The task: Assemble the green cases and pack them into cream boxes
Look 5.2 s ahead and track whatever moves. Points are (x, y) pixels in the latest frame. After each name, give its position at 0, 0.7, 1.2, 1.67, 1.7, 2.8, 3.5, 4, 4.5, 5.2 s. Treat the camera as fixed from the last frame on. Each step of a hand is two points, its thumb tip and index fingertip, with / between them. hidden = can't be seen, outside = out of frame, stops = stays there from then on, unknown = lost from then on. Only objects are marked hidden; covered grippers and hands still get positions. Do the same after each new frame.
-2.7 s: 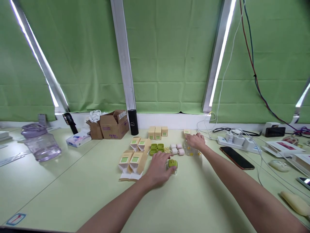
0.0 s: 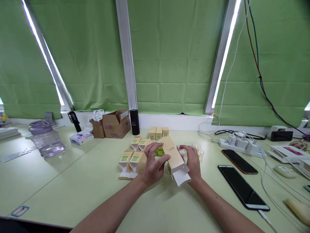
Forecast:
cream cardboard box with green label: (174, 158) (166, 145) (164, 142) (170, 146) stops
left hand: (163, 158)/(170, 158) (165, 151)/(161, 140) (162, 147)/(158, 139) (164, 148)/(161, 142) (164, 148)/(161, 142) (168, 154)/(167, 147) (169, 155)/(168, 149) (170, 156)/(169, 148) (176, 168)/(170, 144) (170, 157)/(168, 147)
right hand: (182, 155)/(180, 148) (180, 155)/(178, 148) (178, 158)/(174, 147) (176, 158)/(171, 149) (176, 158)/(171, 149) (175, 157)/(173, 147) (176, 156)/(174, 149) (176, 155)/(174, 148) (178, 153)/(176, 146) (178, 156)/(174, 148)

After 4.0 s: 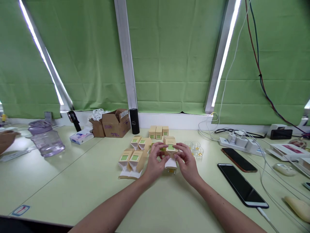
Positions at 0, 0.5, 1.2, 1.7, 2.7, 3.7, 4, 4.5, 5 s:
left hand: (170, 154)/(169, 147) (176, 167)/(170, 143) (170, 156)/(167, 146) (168, 154)/(165, 146) (168, 153)/(165, 147) (169, 154)/(166, 147) stops

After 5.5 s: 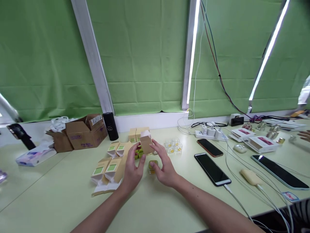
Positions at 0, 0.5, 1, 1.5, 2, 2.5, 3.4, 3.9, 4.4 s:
cream cardboard box with green label: (146, 143) (138, 146) (142, 152) (145, 163) (143, 163) (145, 164) (146, 165) (150, 169) (150, 170)
green case with clear cover: (153, 167) (153, 167) (155, 163) (157, 161) (157, 161) (158, 161) (159, 155) (154, 150) (153, 152)
left hand: (144, 154)/(141, 144) (139, 149)/(132, 142) (142, 156)/(138, 147) (145, 167)/(143, 152) (141, 155)/(144, 154) (138, 158)/(142, 149) (137, 163)/(142, 150) (143, 165)/(148, 152) (142, 166)/(148, 153)
right hand: (151, 163)/(150, 145) (151, 170)/(144, 158) (157, 169)/(153, 160) (161, 166)/(156, 158) (161, 166)/(156, 158) (161, 166)/(156, 158) (161, 159)/(160, 151) (157, 153)/(158, 143) (157, 156)/(156, 145)

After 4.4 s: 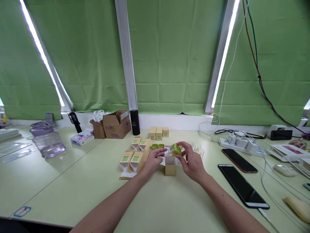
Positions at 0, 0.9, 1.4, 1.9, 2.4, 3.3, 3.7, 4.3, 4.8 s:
green case with clear cover: (175, 150) (172, 158) (170, 161) (170, 162) stops
left hand: (164, 161)/(169, 150) (162, 162)/(168, 150) (163, 162)/(168, 151) (164, 161)/(169, 150) (164, 161)/(169, 151) (164, 157)/(168, 152) (169, 157)/(168, 152) (171, 159)/(167, 152) (170, 159)/(167, 152)
right hand: (178, 155)/(178, 145) (174, 163)/(172, 154) (174, 163)/(172, 160) (173, 159)/(171, 161) (172, 159)/(170, 163) (179, 154)/(179, 152) (179, 156)/(179, 152) (182, 160)/(179, 152) (176, 159)/(177, 153)

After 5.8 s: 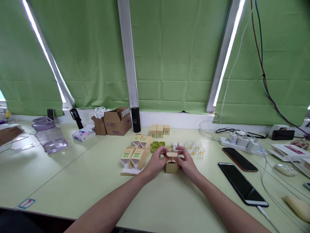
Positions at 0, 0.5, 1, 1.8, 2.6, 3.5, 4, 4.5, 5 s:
cream cardboard box with green label: (171, 164) (172, 164) (171, 164) (171, 165) (171, 164) (170, 162) (172, 159) (173, 160) (173, 137)
left hand: (172, 156)/(169, 154) (172, 156)/(169, 155) (170, 151)/(170, 154) (171, 155)/(171, 154) (171, 160)/(171, 154) (167, 154)/(169, 151) (162, 150)/(164, 150) (173, 165)/(178, 151) (170, 143)/(178, 134)
right hand: (174, 157)/(176, 150) (176, 157)/(175, 155) (175, 160)/(175, 159) (176, 164)/(176, 165) (177, 165)/(177, 167) (178, 164)/(174, 156) (182, 161)/(181, 159) stops

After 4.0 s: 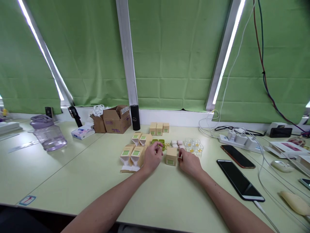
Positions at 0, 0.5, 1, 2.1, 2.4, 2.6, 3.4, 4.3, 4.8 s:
cream cardboard box with green label: (171, 157) (172, 157) (172, 135) hidden hidden hidden (167, 132) stops
left hand: (161, 148)/(163, 148) (172, 162)/(177, 148) (169, 141)/(177, 132) (173, 141)/(173, 135) (172, 140)/(171, 133) (172, 140)/(171, 132) (166, 128)/(167, 126) (158, 151)/(161, 153) (156, 154)/(161, 155)

